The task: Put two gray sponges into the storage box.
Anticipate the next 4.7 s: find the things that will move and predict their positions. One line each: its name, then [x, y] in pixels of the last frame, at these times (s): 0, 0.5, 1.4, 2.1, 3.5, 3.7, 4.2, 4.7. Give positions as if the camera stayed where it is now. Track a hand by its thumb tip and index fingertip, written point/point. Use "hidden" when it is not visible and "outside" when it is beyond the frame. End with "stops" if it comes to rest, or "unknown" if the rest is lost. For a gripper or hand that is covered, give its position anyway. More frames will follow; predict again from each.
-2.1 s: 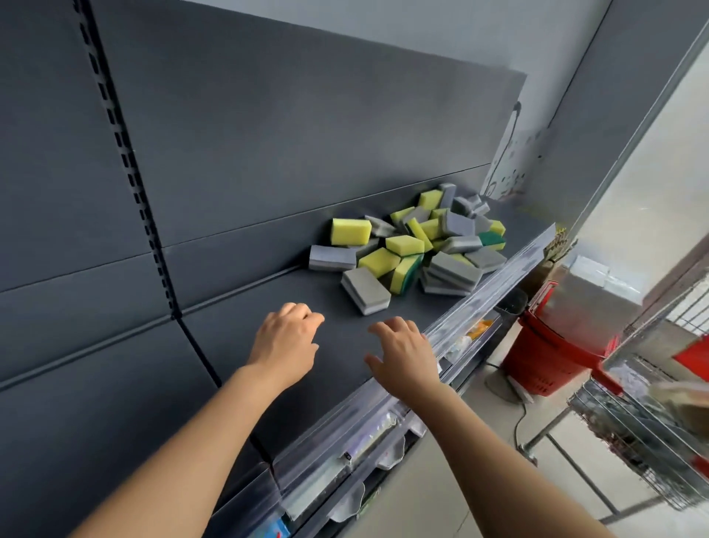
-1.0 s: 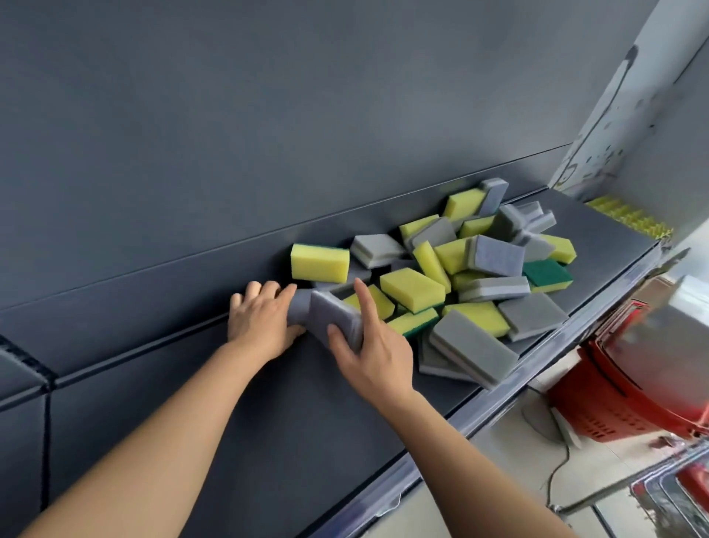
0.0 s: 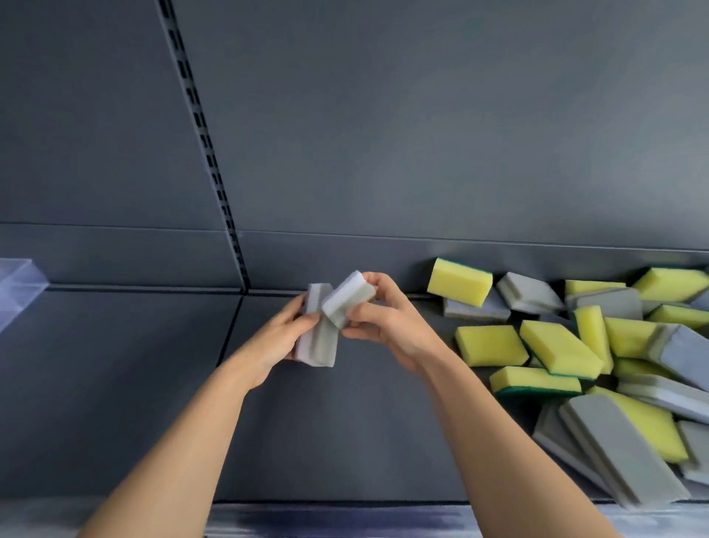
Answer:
gray sponge: [348, 297] [210, 322] outside outside outside outside outside outside
gray sponge: [317, 327] [193, 378] outside outside outside outside outside outside
left hand: [319, 314]/[323, 292] [176, 388]/[196, 326] outside outside outside outside outside outside
right hand: [345, 315]/[347, 290] [200, 304]/[231, 269] outside outside outside outside outside outside

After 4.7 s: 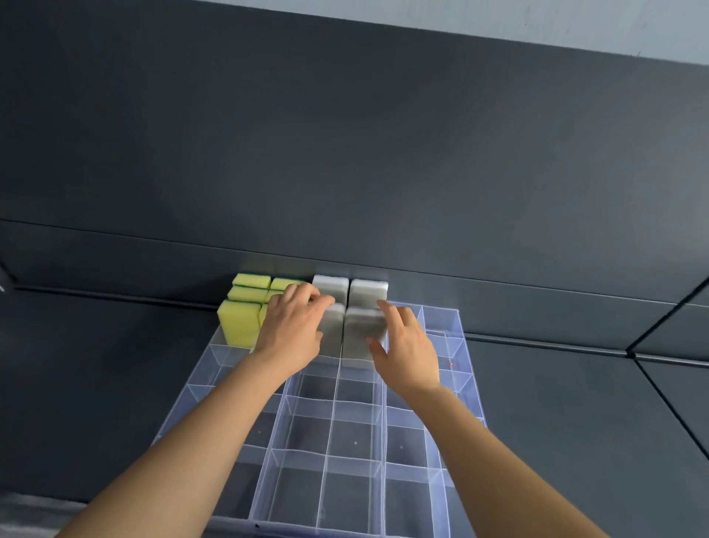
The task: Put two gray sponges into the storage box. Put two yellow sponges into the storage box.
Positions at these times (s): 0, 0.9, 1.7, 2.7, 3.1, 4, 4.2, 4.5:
left hand: [318, 331]/[330, 299] [494, 406]/[512, 396] outside outside outside outside outside outside
right hand: [372, 335]/[380, 299] [609, 451]/[625, 419] outside outside outside outside outside outside

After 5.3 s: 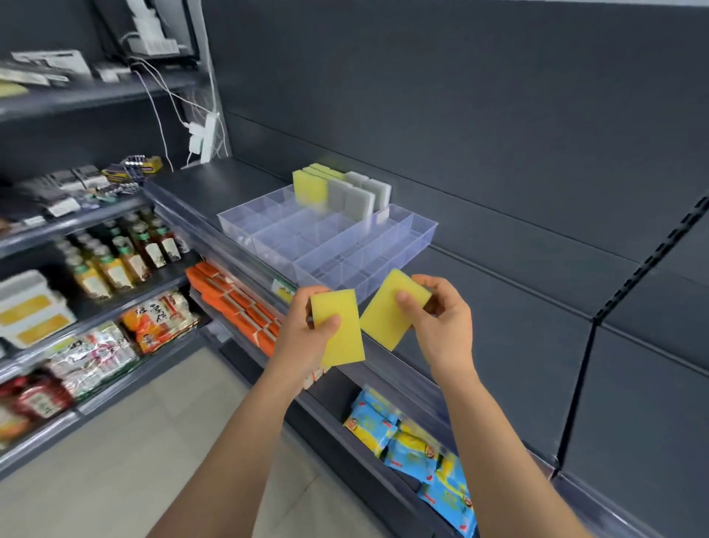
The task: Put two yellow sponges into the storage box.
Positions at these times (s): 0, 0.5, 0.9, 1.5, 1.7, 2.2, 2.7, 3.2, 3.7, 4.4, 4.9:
yellow sponge with green pad: [338, 327] [287, 247] [280, 204] [271, 173] [273, 175] [283, 170] [288, 170] [293, 170] [297, 192] [296, 190] [293, 184]
yellow sponge with green pad: [394, 308] [330, 229] [314, 193] [308, 179] [310, 180] [309, 182] [309, 192] stops
left hand: [337, 313]/[330, 291] [286, 235]/[281, 217] [279, 195]/[274, 181] [273, 170]/[270, 152] [274, 169]/[273, 154] [285, 165]/[282, 149] [290, 166]/[287, 149] [292, 172]/[299, 150] [293, 188]/[305, 175] [292, 186]/[300, 177] [315, 183]/[327, 172]
right hand: [399, 291]/[408, 280] [337, 217]/[341, 207] [313, 186]/[322, 174] [311, 174]/[315, 162] [316, 175]/[320, 165] [313, 179]/[318, 169] [316, 188]/[320, 179] [316, 199]/[319, 195] [315, 201]/[318, 191] [313, 201]/[318, 189] [342, 209]/[353, 193]

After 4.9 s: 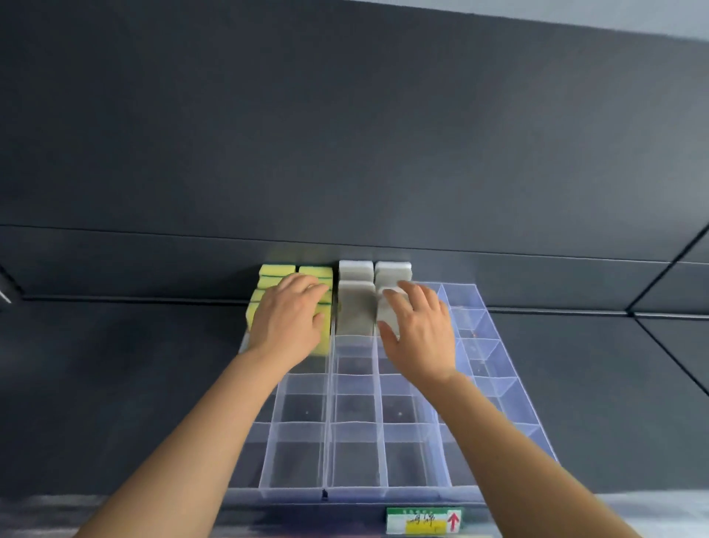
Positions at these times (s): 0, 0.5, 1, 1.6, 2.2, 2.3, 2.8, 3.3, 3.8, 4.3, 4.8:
yellow sponge with green pad: hidden outside outside outside outside outside outside outside outside outside [574, 490]
yellow sponge with green pad: hidden outside outside outside outside outside outside outside outside outside [609, 429]
left hand: [321, 308]/[326, 283] [498, 357]/[507, 338] [685, 402]/[684, 382] outside outside outside outside outside outside [687, 461]/outside [558, 482]/[554, 457]
right hand: [385, 328]/[390, 300] [592, 385]/[605, 355] outside outside outside outside outside outside outside [699, 413]/[701, 398] [583, 409]/[586, 390]

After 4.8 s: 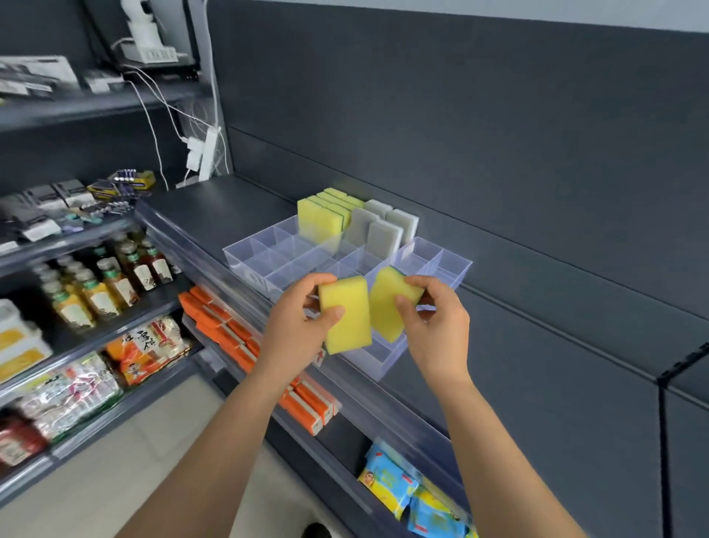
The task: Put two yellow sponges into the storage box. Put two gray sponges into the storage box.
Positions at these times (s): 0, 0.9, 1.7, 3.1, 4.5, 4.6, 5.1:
yellow sponge with green pad: [346, 314] [280, 212] [284, 206] [298, 223] stops
yellow sponge with green pad: [393, 302] [314, 211] [316, 232] stops
left hand: [341, 307]/[337, 279] [275, 213]/[276, 193] [280, 203]/[288, 189] [290, 223]/[300, 208] [578, 424]/[608, 414] [630, 455]/[664, 445] outside
right hand: [400, 297]/[404, 281] [322, 211]/[322, 200] [327, 234]/[326, 225] [320, 231]/[333, 212] [661, 528]/outside outside outside

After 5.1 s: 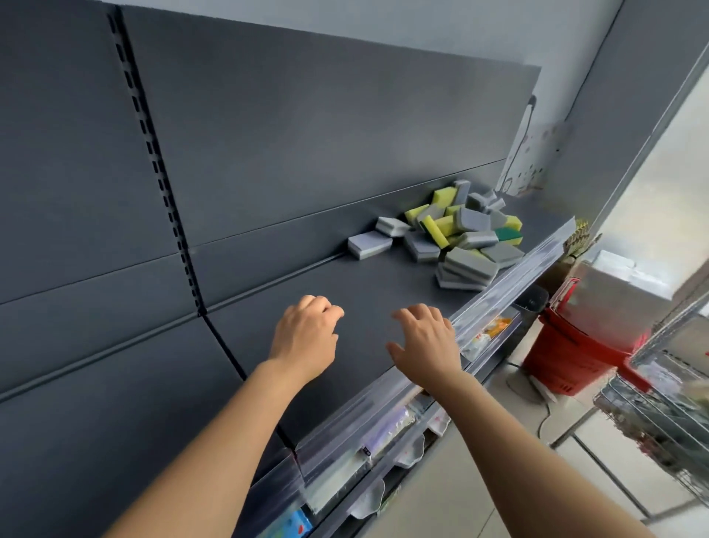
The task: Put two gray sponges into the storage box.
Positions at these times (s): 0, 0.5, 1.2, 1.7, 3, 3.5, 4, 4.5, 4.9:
gray sponge: [471, 264] [471, 264] [460, 260] [428, 257] outside outside outside outside outside
gray sponge: [456, 280] [456, 280] [450, 277] [423, 259] outside outside hidden hidden hidden
left hand: [338, 327]/[344, 306] [413, 286]/[415, 270] [452, 287]/[434, 264] [424, 264]/[410, 241] outside unknown
right hand: [386, 340]/[394, 311] [441, 283]/[452, 266] [461, 267]/[469, 249] [425, 261]/[426, 253] [46, 524]/[55, 464] outside outside outside outside

